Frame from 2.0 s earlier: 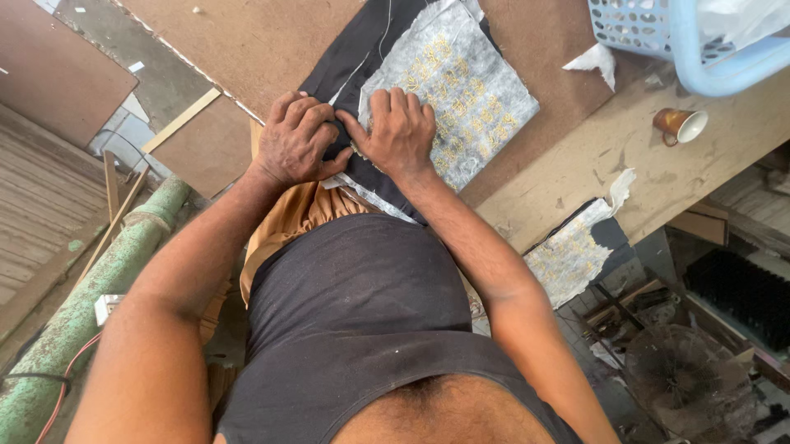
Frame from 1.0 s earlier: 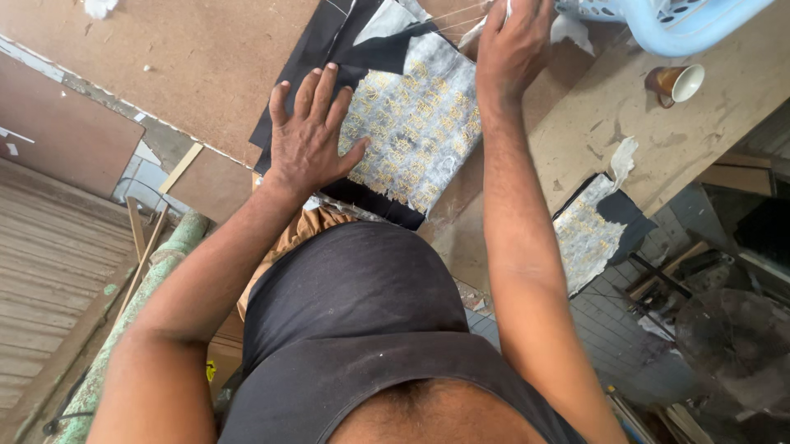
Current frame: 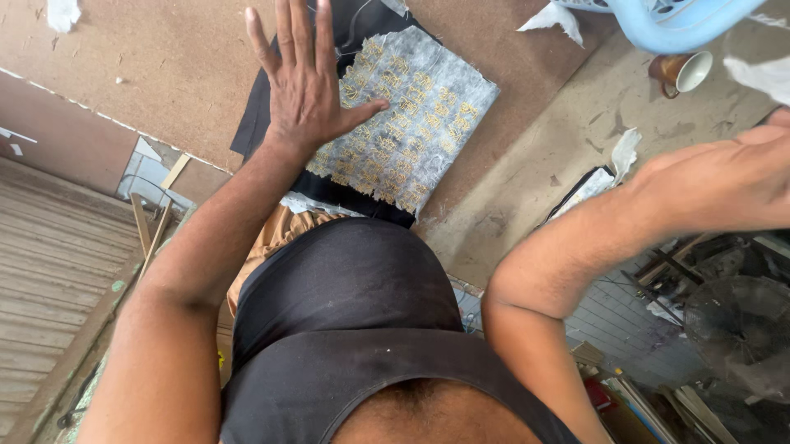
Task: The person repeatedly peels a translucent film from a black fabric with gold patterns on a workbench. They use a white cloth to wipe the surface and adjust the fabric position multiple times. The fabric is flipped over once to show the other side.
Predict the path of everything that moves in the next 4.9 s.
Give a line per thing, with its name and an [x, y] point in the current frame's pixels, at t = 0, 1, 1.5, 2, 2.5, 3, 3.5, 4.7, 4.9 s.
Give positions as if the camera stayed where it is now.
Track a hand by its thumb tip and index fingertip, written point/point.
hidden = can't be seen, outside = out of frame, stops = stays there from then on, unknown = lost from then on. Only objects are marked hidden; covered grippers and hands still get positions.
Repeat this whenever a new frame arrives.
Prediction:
wad of torn white backing film: [534, 55] [563, 110] [437, 68] [550, 134] [489, 92] [496, 110] [537, 151] hidden hidden
left hand: [385, 112]/[323, 10] [405, 110]/outside [434, 122]/[412, 15] [438, 119]/[416, 16] [434, 125]/[416, 18] [449, 120]/[425, 17] [445, 124]/[422, 19] [426, 125]/[420, 17] [424, 123]/[431, 42]

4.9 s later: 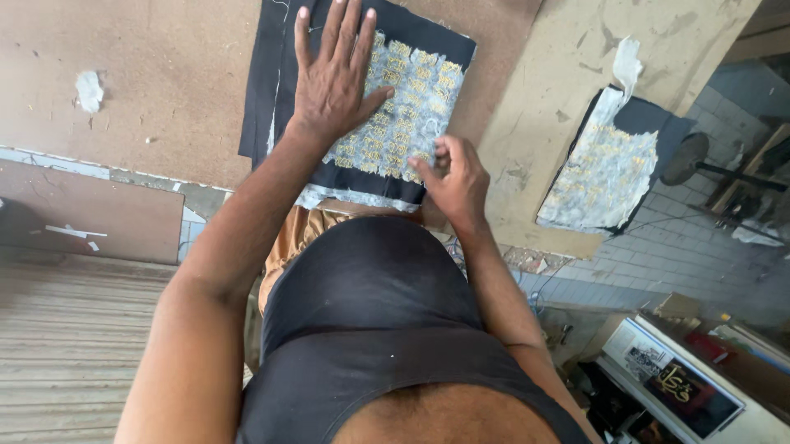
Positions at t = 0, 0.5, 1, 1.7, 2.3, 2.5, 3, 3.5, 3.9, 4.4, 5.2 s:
black fabric panel with gold embroidery: [370, 101] [370, 101] [370, 101] [386, 97] [395, 90] [391, 85] [441, 107] [512, 139] [503, 137] stops
left hand: [393, 89]/[364, 11] [391, 146]/[382, 79] [380, 151]/[371, 82] [165, 123]/[169, 98] [236, 150]/[213, 119] [289, 147]/[278, 114] [439, 219]/[459, 172] [728, 442]/outside [711, 383]/[728, 385] [349, 171]/[371, 164] [290, 154]/[290, 105]
right hand: [411, 159]/[438, 144] [440, 184]/[444, 187] [449, 266]/[455, 256] [316, 190]/[332, 156] [380, 139]/[379, 143] [403, 149]/[403, 152] [451, 131]/[444, 125] [558, 159]/[559, 171] [551, 162]/[567, 154] [487, 190]/[509, 177] [292, 167]/[310, 154]

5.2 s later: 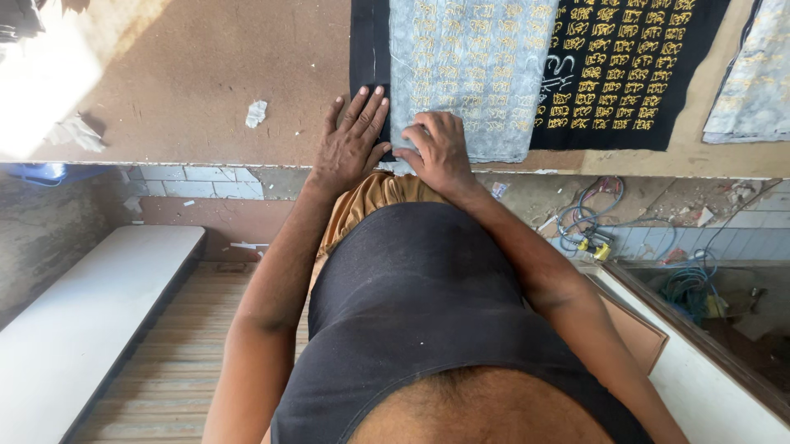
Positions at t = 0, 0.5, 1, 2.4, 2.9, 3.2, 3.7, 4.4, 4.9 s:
wad of torn white backing film: hidden hidden [536, 85] [578, 130] [627, 156] [598, 164] [612, 195] [530, 99] outside
left hand: [393, 143]/[387, 97] [397, 142]/[386, 93] [422, 144]/[387, 83] [438, 132]/[382, 75] [437, 137]/[385, 80] [435, 136]/[386, 79] [442, 135]/[389, 80] [431, 142]/[396, 85] [433, 142]/[404, 90]
right hand: [397, 155]/[411, 139] [411, 127]/[432, 113] [525, 85]/[532, 89] [577, 133]/[588, 131] [627, 153]/[636, 150] [600, 149]/[604, 143] [622, 188]/[626, 186] [407, 111]/[434, 93] [412, 27]/outside

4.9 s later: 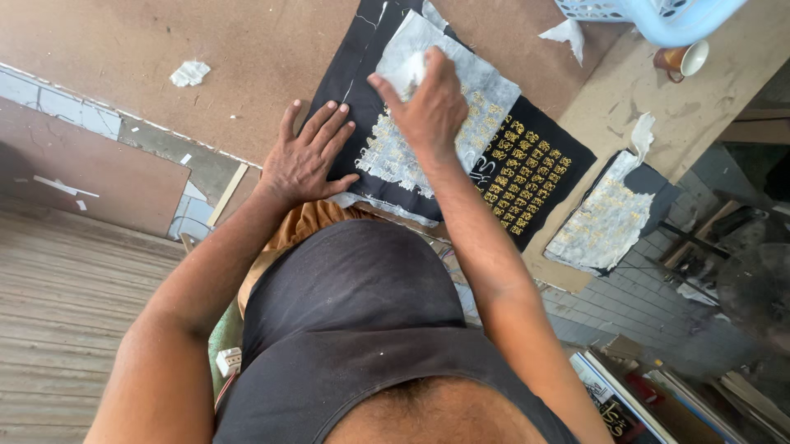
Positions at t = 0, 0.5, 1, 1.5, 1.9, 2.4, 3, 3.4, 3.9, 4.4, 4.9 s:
wad of torn white backing film: [413, 70] [561, 36] [421, 60] [597, 101] [460, 70] [546, 113] [601, 126] [480, 77] [485, 70] [497, 67] [495, 116]
left hand: [357, 181]/[348, 123] [370, 168]/[351, 118] [446, 97]/[413, 6] [448, 101]/[418, 10] [455, 102]/[420, 15] stops
right hand: [381, 81]/[429, 61] [551, 45]/[578, 28] [427, 58]/[441, 47] [590, 110]/[611, 95] [467, 78]/[481, 70] [539, 124]/[562, 105] [598, 133]/[615, 117] [501, 73]/[507, 63] [503, 74]/[507, 61] [511, 73]/[518, 61] [499, 107]/[504, 103]

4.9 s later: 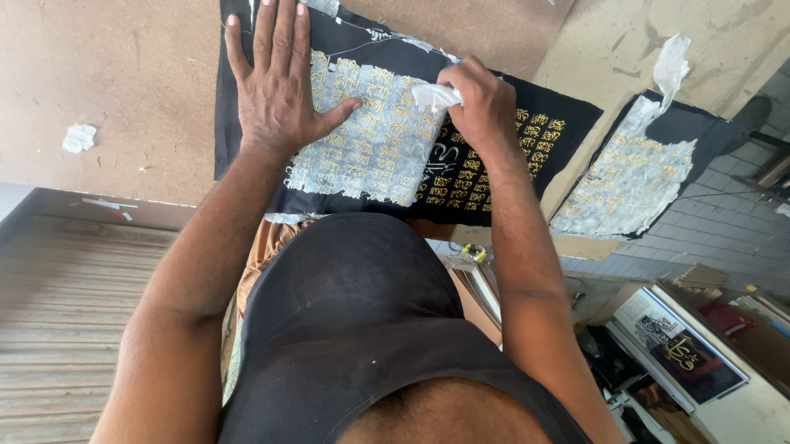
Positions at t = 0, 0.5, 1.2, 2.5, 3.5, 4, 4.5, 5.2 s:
wad of torn white backing film: [436, 96] [527, 94] [505, 45] [406, 49] [422, 44] hidden hidden hidden
left hand: [363, 101]/[297, 8] [360, 98]/[295, 8] [361, 103]/[295, 9] [354, 105]/[277, 10] [360, 103]/[279, 6] [345, 104]/[263, 5] [355, 100]/[275, 1] [336, 137]/[297, 64]
right hand: [440, 82]/[442, 79] [531, 91]/[540, 71] [507, 47]/[521, 34] [426, 51]/[429, 31] [450, 47]/[449, 27] unknown

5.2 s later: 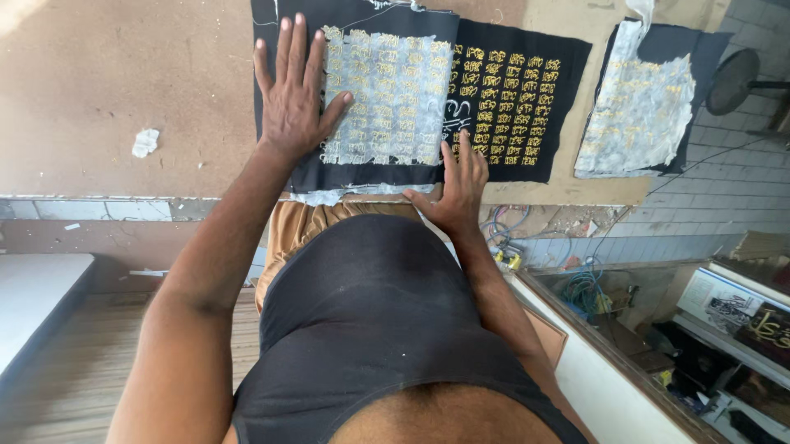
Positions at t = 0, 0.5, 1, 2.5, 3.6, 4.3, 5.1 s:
black fabric panel with gold embroidery: [364, 96] [387, 96] [378, 91] [488, 67] [528, 85] stops
left hand: [352, 92]/[312, 34] [253, 183]/[239, 161] [285, 144]/[289, 156] [431, 113]/[434, 72] [308, 112]/[317, 79] [307, 140]/[293, 92] [319, 143]/[288, 95]
right hand: [407, 190]/[445, 146] [351, 180]/[355, 166] [355, 168]/[359, 165] [554, 92]/[563, 94] [436, 134]/[462, 106] [321, 143]/[330, 127] [321, 122]/[328, 118]

